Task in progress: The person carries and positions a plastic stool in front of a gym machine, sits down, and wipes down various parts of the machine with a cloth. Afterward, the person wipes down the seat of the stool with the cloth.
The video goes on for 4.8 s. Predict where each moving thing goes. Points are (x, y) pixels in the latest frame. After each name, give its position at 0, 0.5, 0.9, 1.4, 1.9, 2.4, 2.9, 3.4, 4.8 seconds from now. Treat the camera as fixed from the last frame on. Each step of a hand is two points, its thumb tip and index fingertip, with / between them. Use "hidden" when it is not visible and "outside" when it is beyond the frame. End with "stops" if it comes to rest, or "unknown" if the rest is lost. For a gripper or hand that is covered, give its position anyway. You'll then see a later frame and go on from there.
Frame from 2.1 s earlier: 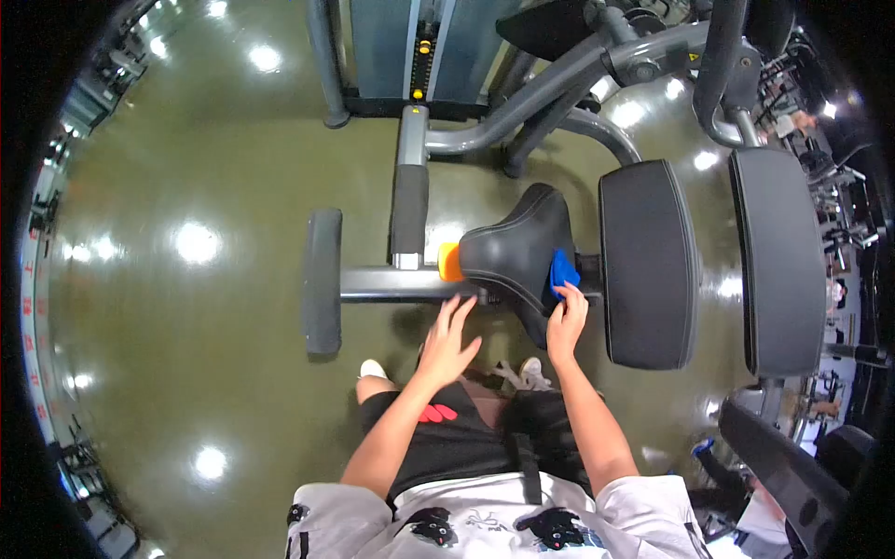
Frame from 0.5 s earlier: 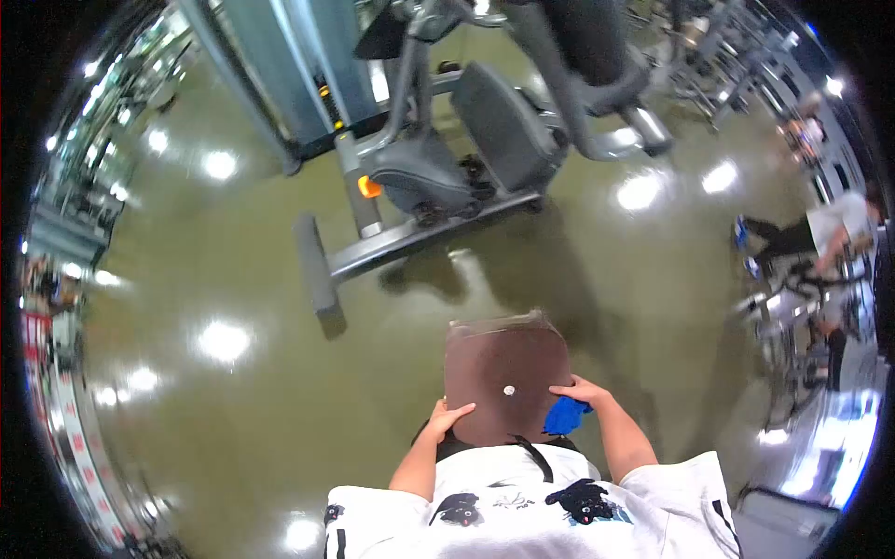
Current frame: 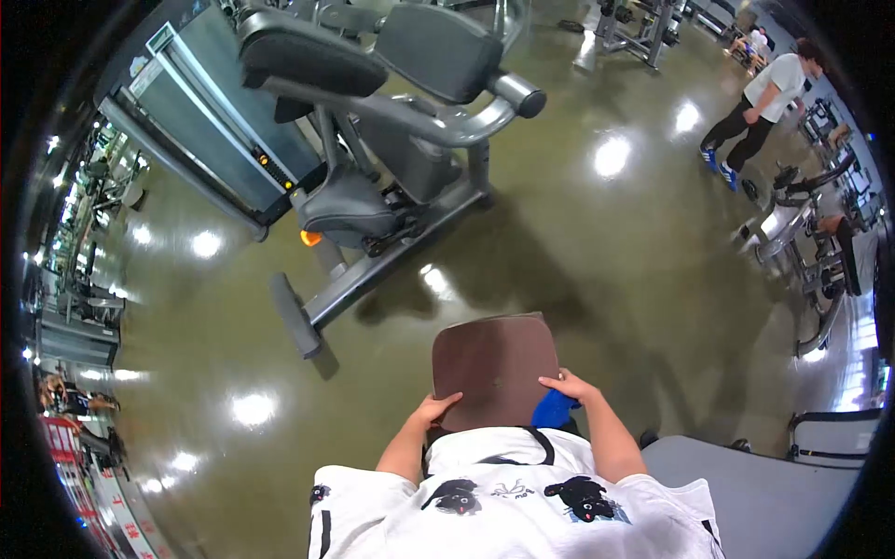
brown plastic stool: (495, 372) (595, 300) (630, 208) (587, 123) (547, 74) (488, 56) (479, 74) (487, 96) (477, 104)
blue cloth: (554, 408) (625, 362) (665, 271) (636, 160) (596, 96) (531, 53) (497, 60) (495, 71) (460, 86)
left hand: (459, 396)/(445, 395) (572, 306)/(533, 299) (604, 208)/(574, 207) (576, 133)/(555, 139) (543, 72)/(526, 85) (491, 67)/(483, 81) (492, 73)/(492, 90) (509, 99)/(506, 113) (469, 91)/(465, 99)
right hand: (540, 380)/(555, 370) (628, 332)/(625, 339) (663, 239)/(663, 247) (627, 141)/(625, 144) (584, 82)/(585, 92) (515, 46)/(512, 50) (482, 62)/(480, 70) (484, 75)/(475, 86) (460, 93)/(456, 94)

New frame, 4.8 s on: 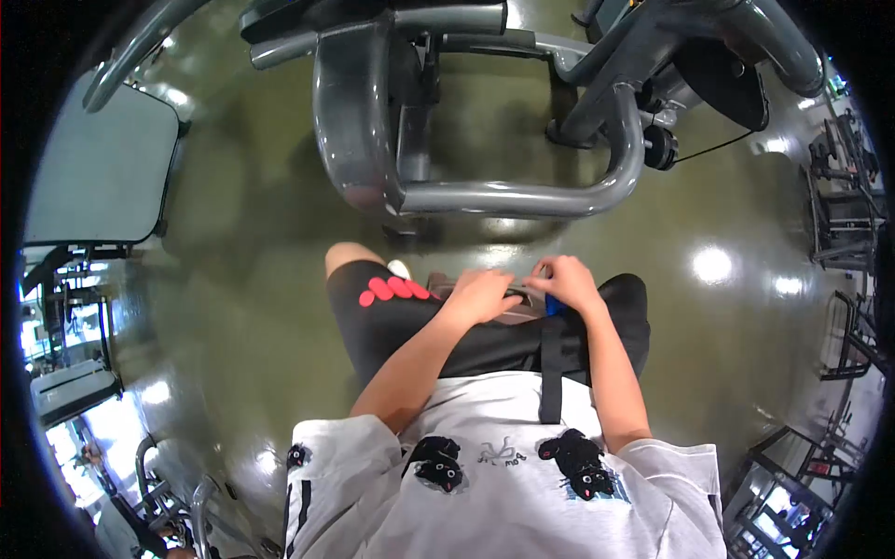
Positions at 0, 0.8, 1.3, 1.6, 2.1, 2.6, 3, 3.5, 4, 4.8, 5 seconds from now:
blue cloth: (552, 302) (489, 231) (490, 194) (480, 199) (486, 204) (486, 218) (500, 240) (481, 180) (470, 196) (450, 203) (496, 196)
left hand: (515, 301)/(509, 283) (445, 228)/(445, 222) (437, 180)/(444, 193) (431, 182)/(440, 191) (465, 200)/(471, 206) (485, 199)/(488, 204) (468, 204)/(461, 203) (441, 202)/(434, 195) (410, 164)/(415, 147) (437, 182)/(436, 173) (465, 200)/(451, 173)
right hand: (527, 283)/(540, 279) (526, 242)/(516, 219) (540, 221)/(532, 210) (522, 227)/(523, 203) (494, 217)/(501, 213) (511, 226)/(509, 191) (532, 239)/(535, 228) (525, 207)/(521, 197) (493, 210)/(491, 177) (448, 218)/(443, 177) (511, 219)/(503, 175)

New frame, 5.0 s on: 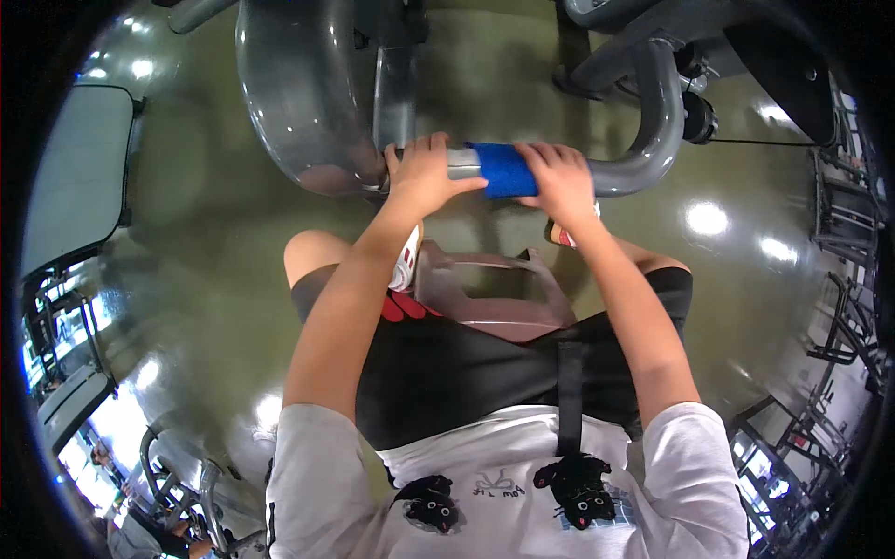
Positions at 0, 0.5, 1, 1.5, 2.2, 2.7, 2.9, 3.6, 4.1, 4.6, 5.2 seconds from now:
blue cloth: (508, 169) (492, 167) (583, 175) (504, 169) (584, 170) (507, 170) (508, 168) (516, 159) (493, 136) (458, 171) (433, 170)
left hand: (466, 174)/(447, 137) (446, 189)/(445, 142) (443, 194)/(446, 143) (445, 195)/(447, 142) (444, 196)/(446, 143) (465, 176)/(460, 152) (478, 171)/(466, 147) (478, 119)/(469, 104) (457, 143)/(452, 128) (456, 206)/(438, 196) (392, 204)/(430, 168)
right hand: (525, 198)/(520, 143) (480, 190)/(475, 143) (586, 204)/(583, 150) (475, 196)/(480, 146) (556, 180)/(579, 147) (541, 152)/(544, 136) (541, 161)/(544, 154) (584, 143)/(587, 132) (575, 156)/(575, 148) (523, 215)/(518, 201) (425, 153)/(436, 150)

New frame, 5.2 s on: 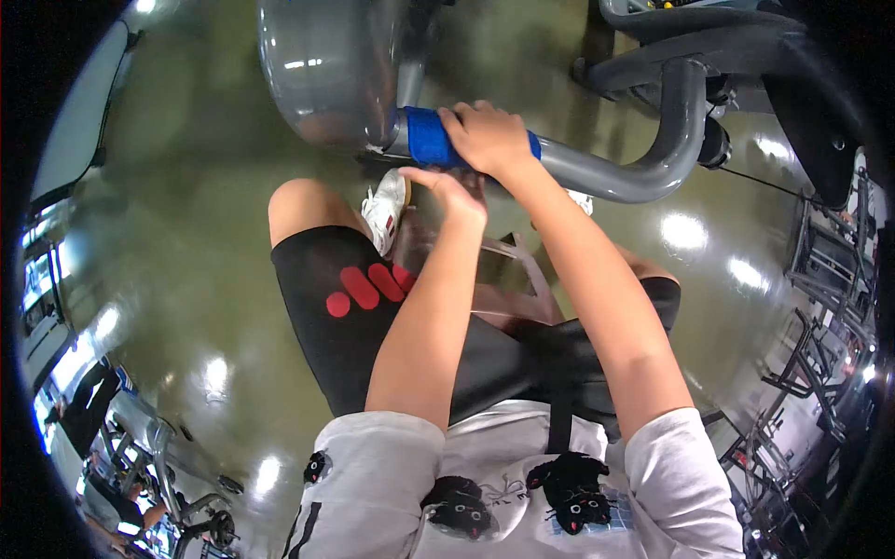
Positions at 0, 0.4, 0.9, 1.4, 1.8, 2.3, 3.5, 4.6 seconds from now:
blue cloth: (447, 140) (439, 150) (472, 147) (486, 146) (426, 143) (447, 142) (424, 142) (548, 166)
left hand: (395, 169)/(440, 137) (392, 159)/(416, 129) (442, 172)/(455, 170) (429, 146)/(455, 116) (368, 129)/(385, 99) (384, 139)/(410, 109) (369, 128)/(398, 98) (496, 162)/(523, 142)
right hand: (443, 120)/(453, 119) (398, 96)/(404, 105) (452, 114)/(458, 117) (478, 121)/(476, 121) (407, 104)/(414, 105) (417, 117)/(418, 137) (399, 100)/(393, 110) (538, 126)/(535, 138)

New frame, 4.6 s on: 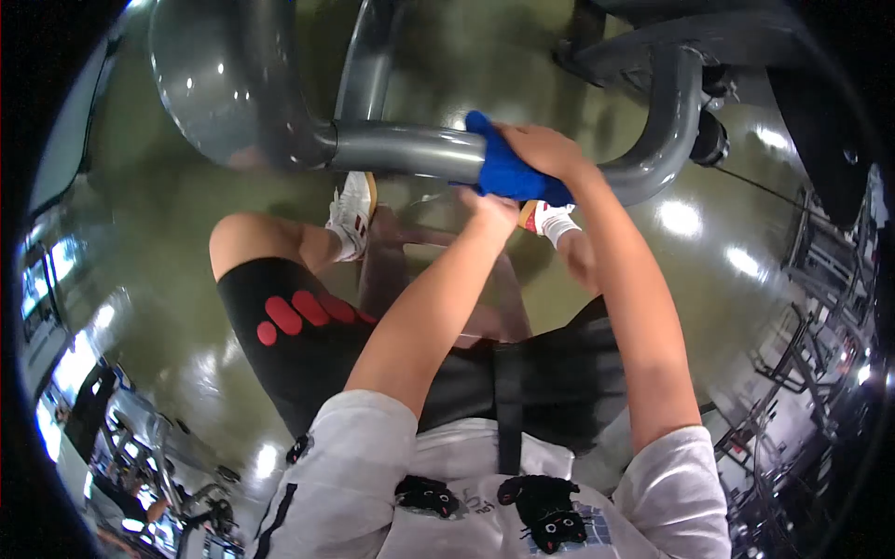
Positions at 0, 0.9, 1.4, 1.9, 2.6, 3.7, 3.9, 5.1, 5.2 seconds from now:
blue cloth: (510, 168) (500, 170) (421, 161) (519, 169) (601, 185) (618, 184) (620, 186) (686, 118) (687, 116)
left hand: (453, 164)/(485, 140) (432, 165)/(456, 137) (363, 159)/(387, 126) (466, 163)/(491, 138) (571, 238)/(567, 237) (614, 208)/(595, 173) (620, 204)/(610, 171) (700, 147)/(680, 117) (697, 144)/(684, 110)
right hand: (495, 125)/(497, 136) (492, 134)/(503, 145) (396, 126)/(424, 133) (493, 126)/(496, 141) (610, 176)/(627, 157) (632, 205)/(603, 185) (635, 199)/(607, 193) (696, 123)/(663, 111) (694, 130)/(666, 109)

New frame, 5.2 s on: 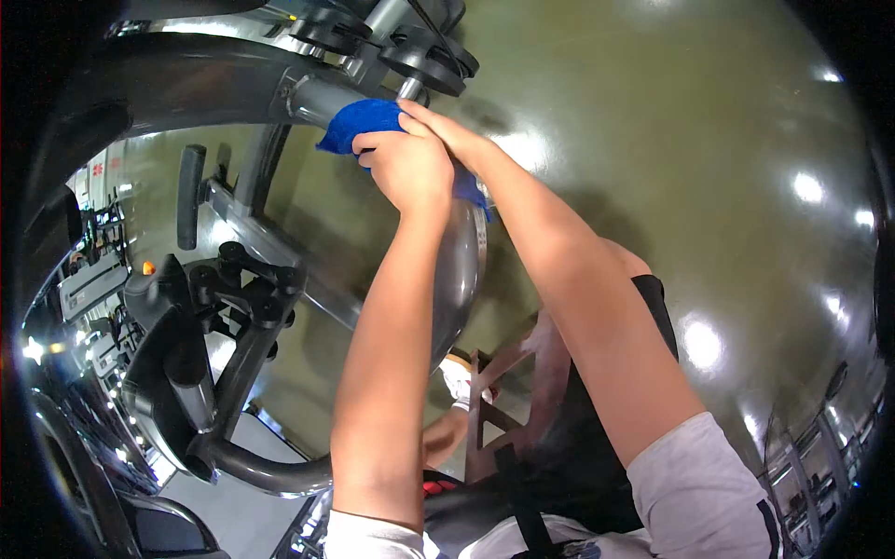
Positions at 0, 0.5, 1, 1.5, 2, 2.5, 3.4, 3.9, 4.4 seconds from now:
blue cloth: (371, 123) (398, 132) (438, 190) (449, 292) (433, 206) (389, 115) (330, 118) (350, 104) (396, 108)
left hand: (402, 116)/(352, 149) (447, 143)/(368, 160) (479, 235)/(404, 221) (451, 321)/(413, 330) (425, 287)/(430, 298) (414, 180)/(428, 180) (304, 104)/(335, 95) (352, 136)/(405, 135) (400, 113)/(366, 83)
right hand: (395, 99)/(384, 125) (463, 144)/(441, 168) (497, 251)/(454, 250) (472, 315)/(447, 300) (415, 250)/(401, 203) (366, 146)/(343, 102) (291, 101)/(336, 89) (335, 126)/(365, 90) (415, 120)/(431, 137)

